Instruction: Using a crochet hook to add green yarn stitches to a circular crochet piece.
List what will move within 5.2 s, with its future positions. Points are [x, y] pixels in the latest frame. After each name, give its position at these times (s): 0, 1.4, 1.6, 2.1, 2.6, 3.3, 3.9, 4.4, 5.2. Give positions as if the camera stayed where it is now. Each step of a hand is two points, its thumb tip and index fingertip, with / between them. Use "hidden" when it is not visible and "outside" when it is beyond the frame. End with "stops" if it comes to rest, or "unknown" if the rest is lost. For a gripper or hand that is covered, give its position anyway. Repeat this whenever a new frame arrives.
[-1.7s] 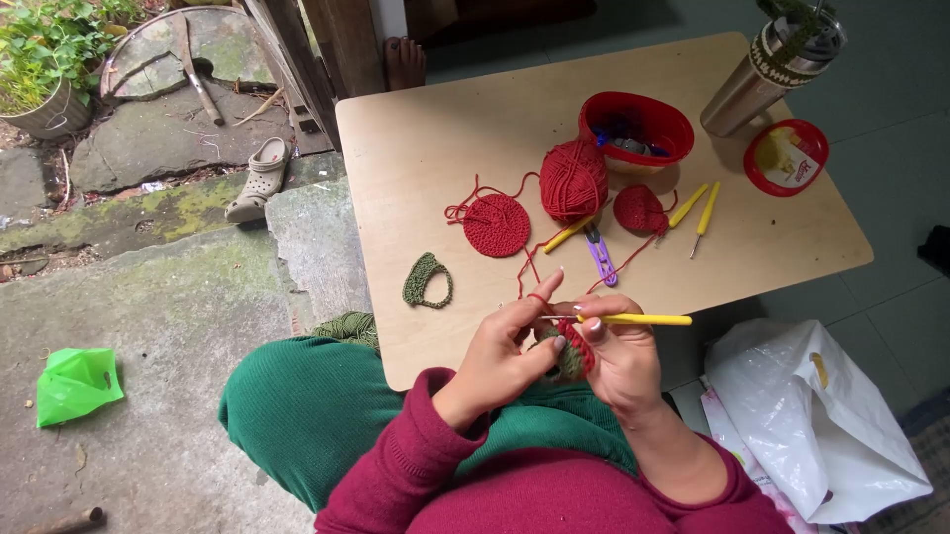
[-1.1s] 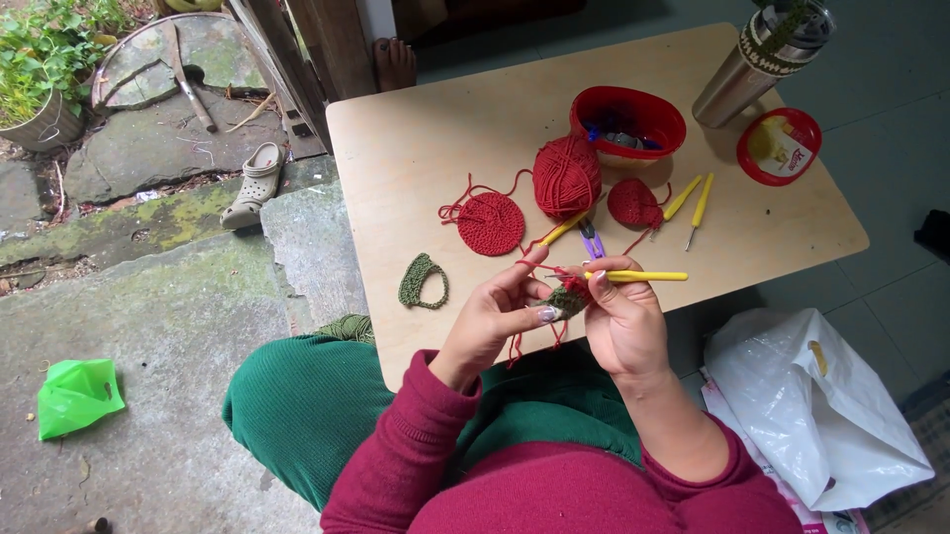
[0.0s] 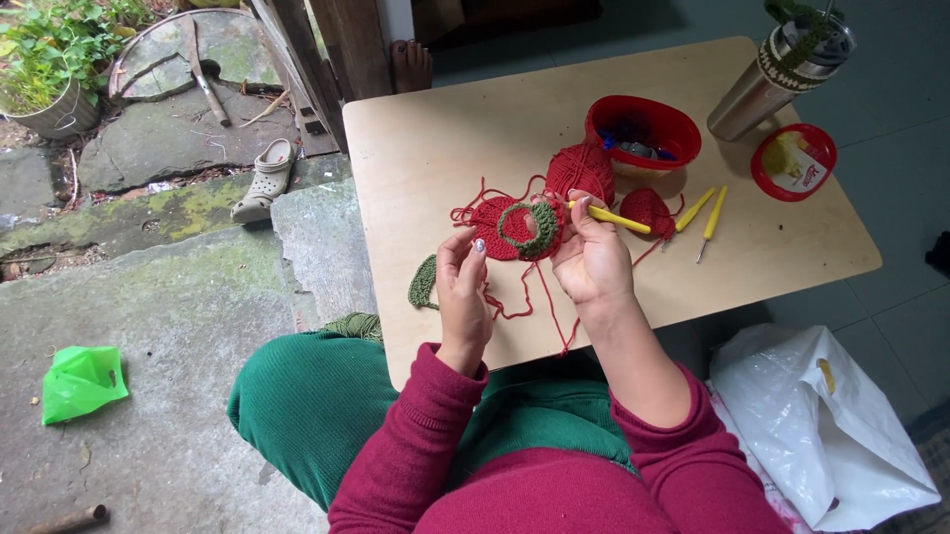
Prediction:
yellow-handled crochet hook: [603, 215] [581, 255] [587, 273] [584, 258] [593, 262] [593, 288] [589, 276] stops
green and red crochet piece: [534, 227] [522, 280] [532, 297] [541, 313] [541, 313] [542, 317] [541, 320] [546, 319] [526, 294]
left hand: [476, 247]/[473, 230] [511, 287]/[508, 281] [525, 302]/[523, 292] [517, 299]/[516, 305] [521, 303]/[525, 303] [523, 310]/[521, 299] [517, 306]/[517, 305] [513, 301]/[520, 299] [506, 297]/[501, 291]
right hand: [586, 199]/[576, 196] [559, 256]/[554, 246] [549, 271]/[553, 258] [556, 267]/[553, 260] [565, 268]/[560, 260] [558, 293]/[559, 285] [552, 285]/[554, 277] [558, 278]/[558, 271] [560, 274]/[556, 260]

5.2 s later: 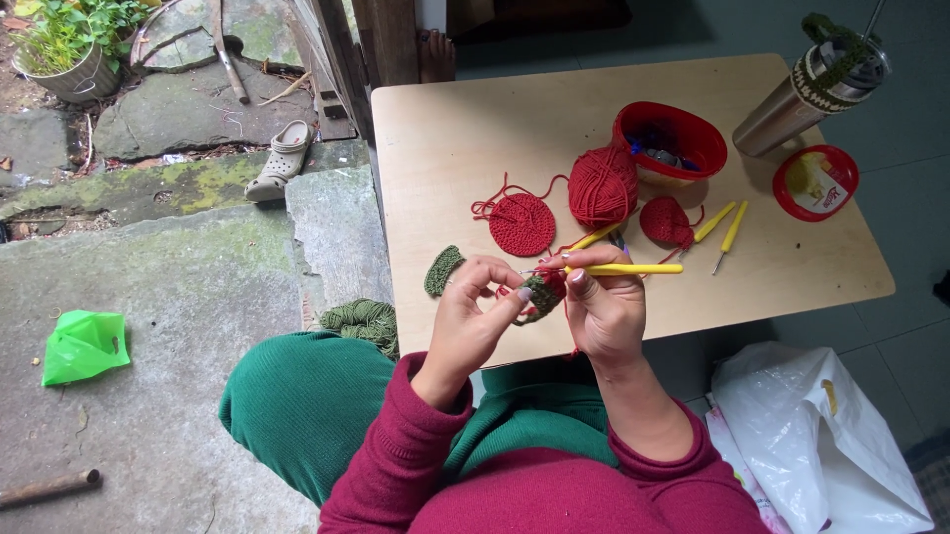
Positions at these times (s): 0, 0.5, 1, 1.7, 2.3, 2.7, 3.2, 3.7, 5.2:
yellow-handled crochet hook: [609, 270] [609, 251] [602, 250] [631, 252] [627, 260] [613, 268] [598, 277] [590, 281] [605, 291]
green and red crochet piece: [543, 291] [545, 280] [533, 272] [558, 263] [553, 267] [539, 274] [526, 280] [518, 279] [548, 320]
left hand: [523, 292]/[519, 286] [514, 272]/[517, 253] [533, 295]/[510, 238] [537, 317]/[528, 301] [543, 311]/[538, 298] [544, 310]/[543, 294] [545, 306]/[537, 291] [539, 294]/[511, 262] [524, 316]/[510, 295]
right hand: [579, 272]/[576, 258] [580, 248]/[580, 236] [574, 245]/[575, 234] [599, 240]/[605, 228] [590, 247]/[598, 235] [577, 254]/[584, 242] [561, 265]/[570, 251] [555, 269]/[561, 254] [584, 299]/[580, 289]

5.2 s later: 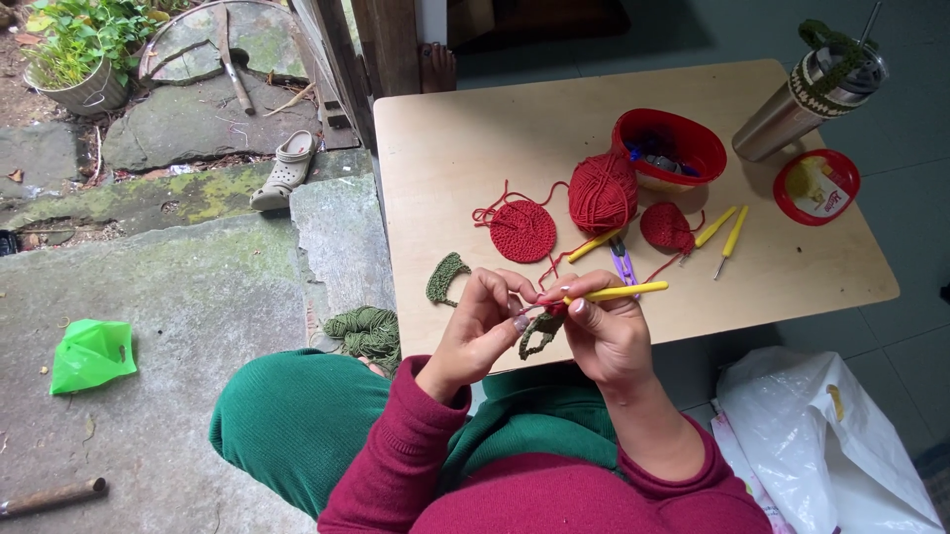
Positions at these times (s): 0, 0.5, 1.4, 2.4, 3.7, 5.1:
yellow-handled crochet hook: [600, 295] [606, 324] [649, 339] [616, 377] [629, 361] [659, 328]
green and red crochet piece: [543, 325] [543, 315] [550, 355] [564, 350] [575, 344] [553, 335]
left hand: [520, 321]/[505, 300] [552, 324]/[548, 272] [553, 340]/[549, 263] [568, 346]/[560, 274] [564, 338]/[565, 287] [542, 333]/[546, 282]
right hand: [579, 304]/[575, 294] [567, 317]/[568, 306] [613, 345]/[621, 336] [590, 347]/[591, 349] [599, 324]/[603, 331] [621, 335]/[623, 327]

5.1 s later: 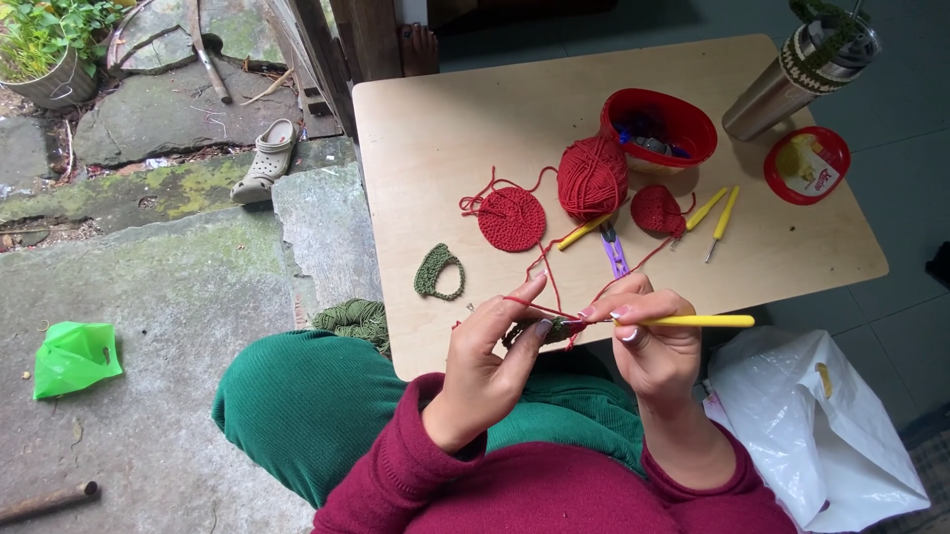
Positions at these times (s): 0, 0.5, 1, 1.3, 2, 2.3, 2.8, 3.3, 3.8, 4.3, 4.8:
yellow-handled crochet hook: [659, 320] [664, 342] [667, 333] [665, 345] [661, 361] [652, 372] [647, 374] [645, 382] [660, 377] [662, 368] [664, 346]
green and red crochet piece: [551, 331] [543, 329] [548, 334] [550, 341] [544, 335] [545, 334] [542, 335] [533, 357] [540, 346] [550, 331] [549, 332]
left hand: [539, 329]/[543, 276] [539, 328]/[536, 280] [537, 325]/[532, 277] [537, 328]/[530, 278] [549, 335]/[522, 270] [544, 331]/[523, 268] [538, 322]/[518, 268] [525, 332]/[493, 285] [532, 323]/[499, 277] [548, 332]/[512, 270] [545, 328]/[513, 266]
right hand: [620, 328]/[621, 320] [606, 334]/[607, 336] [620, 335]/[625, 325] [615, 326]/[618, 336] [600, 335]/[609, 337] [604, 331]/[609, 337] [596, 332]/[600, 343] [585, 351]/[593, 359] [606, 339]/[606, 347] [600, 331]/[612, 338] [600, 332]/[608, 329]

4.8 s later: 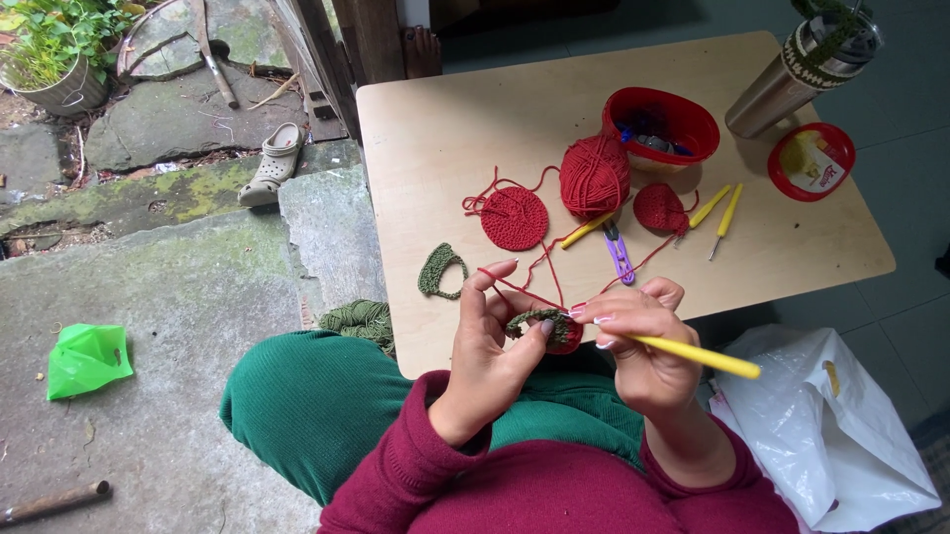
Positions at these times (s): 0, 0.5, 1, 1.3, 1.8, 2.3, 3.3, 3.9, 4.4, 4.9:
yellow-handled crochet hook: [662, 344] [641, 284] [603, 244] [614, 250] [634, 291] [634, 325] [658, 327] [658, 340] [639, 352] [624, 373]
green and red crochet piece: [548, 331] [543, 321] [544, 304] [545, 308] [541, 317] [546, 305] [548, 319] [545, 322] [545, 326] [552, 346]
left hand: [544, 328]/[512, 265] [535, 309]/[514, 253] [529, 284]/[518, 243] [536, 293]/[519, 245] [528, 301]/[511, 250] [532, 311]/[503, 258] [538, 310]/[514, 253] [538, 316]/[512, 264] [543, 317]/[515, 265] [545, 331]/[489, 239]
right hand: [598, 331]/[606, 327] [597, 286]/[597, 277] [583, 246]/[576, 241] [592, 254]/[585, 248] [585, 295]/[587, 289] [582, 300]/[587, 300] [602, 319]/[608, 314] [598, 325]/[606, 319] [584, 326]/[587, 323] [581, 329]/[581, 333]

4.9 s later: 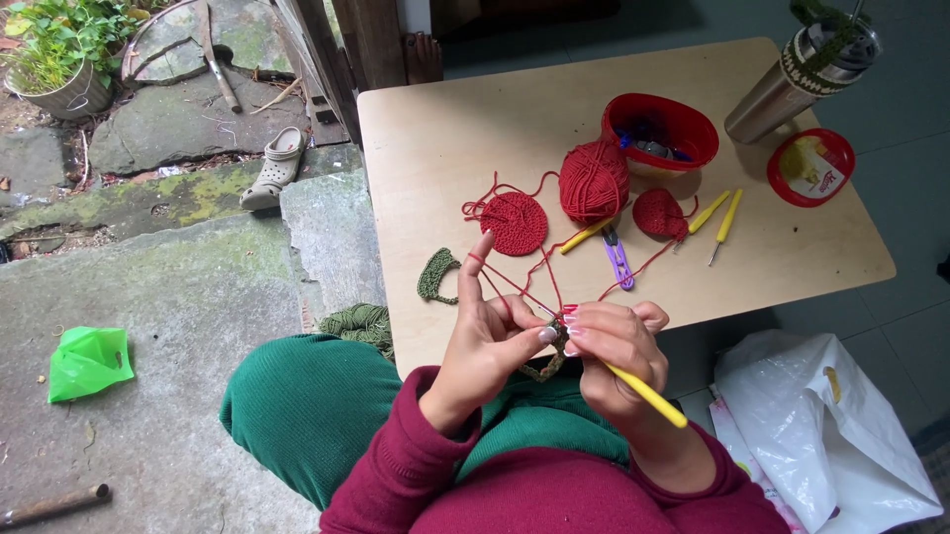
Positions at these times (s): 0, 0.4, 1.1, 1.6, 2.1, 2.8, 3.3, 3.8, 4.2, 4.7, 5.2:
yellow-handled crochet hook: [620, 374] [628, 399] [659, 341] [639, 319] [644, 358] [642, 334] [634, 314] [630, 317] [607, 390] [659, 350] [658, 369]
green and red crochet piece: [549, 347] [547, 368] [544, 353] [548, 347] [570, 365] [560, 357] [563, 368] [564, 340] [565, 348] [557, 359] [541, 378]
left hand: [543, 332]/[487, 241] [542, 349]/[542, 254] [543, 344]/[517, 244] [543, 333]/[528, 249] [559, 362]/[556, 277] [561, 353]/[524, 254] [543, 332]/[536, 305] [557, 344]/[570, 304] [567, 334]/[570, 300] [557, 343]/[574, 299] [546, 367]/[574, 325]
right hand: [578, 331]/[578, 334] [567, 358]/[579, 365] [606, 344]/[609, 335] [616, 326]/[612, 314] [598, 347]/[602, 341] [604, 341]/[600, 331] [622, 324]/[611, 319] [601, 324]/[595, 313] [582, 344]/[578, 345] [623, 347]/[627, 336] [616, 371]/[621, 362]

